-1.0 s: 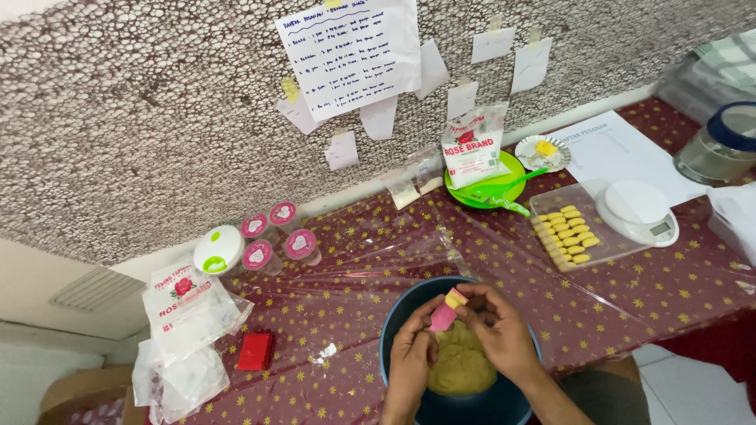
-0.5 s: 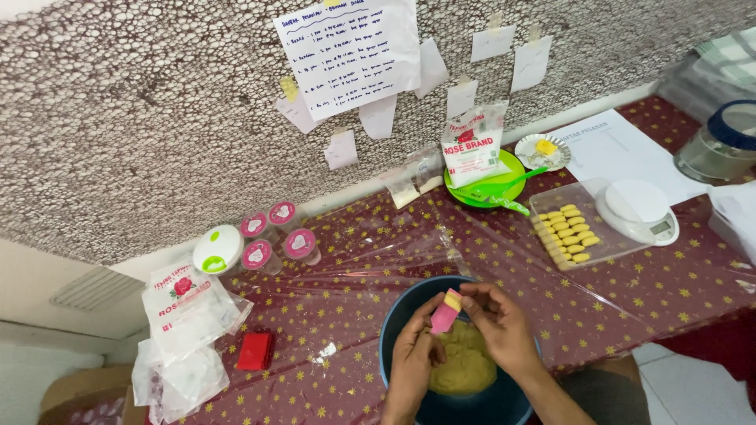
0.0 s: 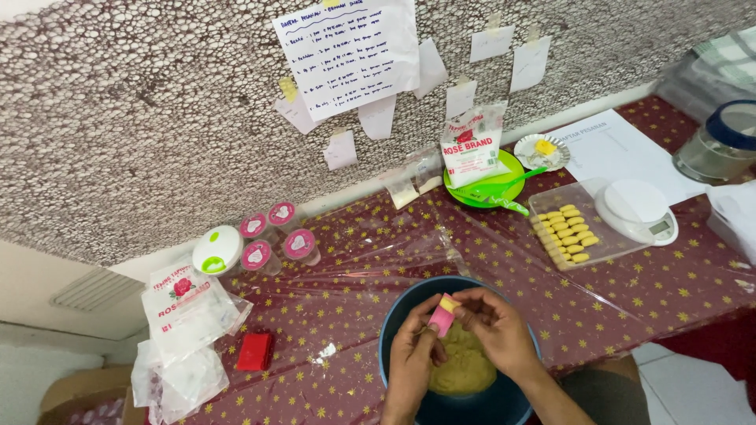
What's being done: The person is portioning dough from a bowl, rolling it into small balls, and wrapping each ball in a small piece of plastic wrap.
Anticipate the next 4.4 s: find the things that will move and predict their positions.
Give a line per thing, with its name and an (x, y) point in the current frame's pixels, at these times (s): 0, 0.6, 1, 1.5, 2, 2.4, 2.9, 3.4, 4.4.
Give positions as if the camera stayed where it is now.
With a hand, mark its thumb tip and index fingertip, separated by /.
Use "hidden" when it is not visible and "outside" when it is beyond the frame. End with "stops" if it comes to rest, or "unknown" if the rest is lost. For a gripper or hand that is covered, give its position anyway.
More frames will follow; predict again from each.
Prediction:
pink plastic dough mold: (441, 320) (445, 323) (442, 321) (442, 320) (448, 317) (443, 319) (420, 320) (413, 318) (411, 317)
small yellow dough piece: (449, 303) (452, 307) (449, 304) (450, 303) (457, 300) (459, 300) (447, 322) (442, 320) (442, 315)
left hand: (435, 322)/(441, 297) (438, 325)/(446, 299) (436, 323)/(443, 300) (438, 326)/(441, 293) (444, 325)/(450, 305) (432, 325)/(439, 315) (443, 321)/(440, 311) (437, 319)/(435, 314) (436, 321)/(433, 310)
right hand: (455, 310)/(452, 301) (458, 306)/(455, 305) (455, 311)/(452, 303) (454, 311)/(453, 299) (458, 311)/(454, 292) (464, 304)/(453, 290) (450, 316)/(437, 322) (444, 322)/(437, 321) (445, 323)/(439, 309)

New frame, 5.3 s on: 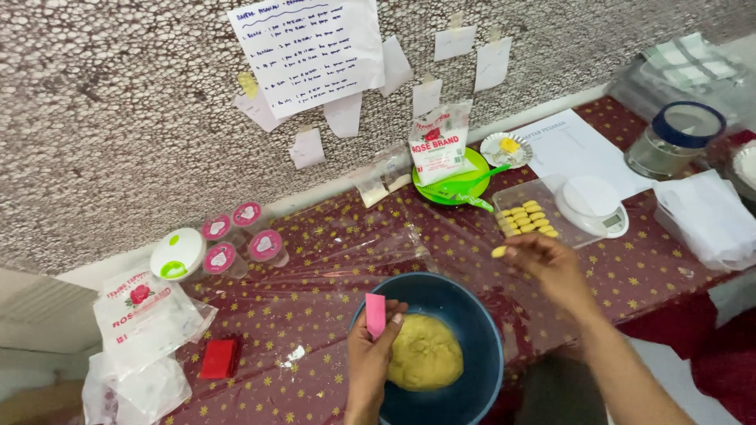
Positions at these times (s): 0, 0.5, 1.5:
small yellow dough piece: (500, 251) (520, 248) (553, 242)
right hand: (511, 254)/(506, 244) (558, 238)/(553, 238) (564, 234)/(557, 233)

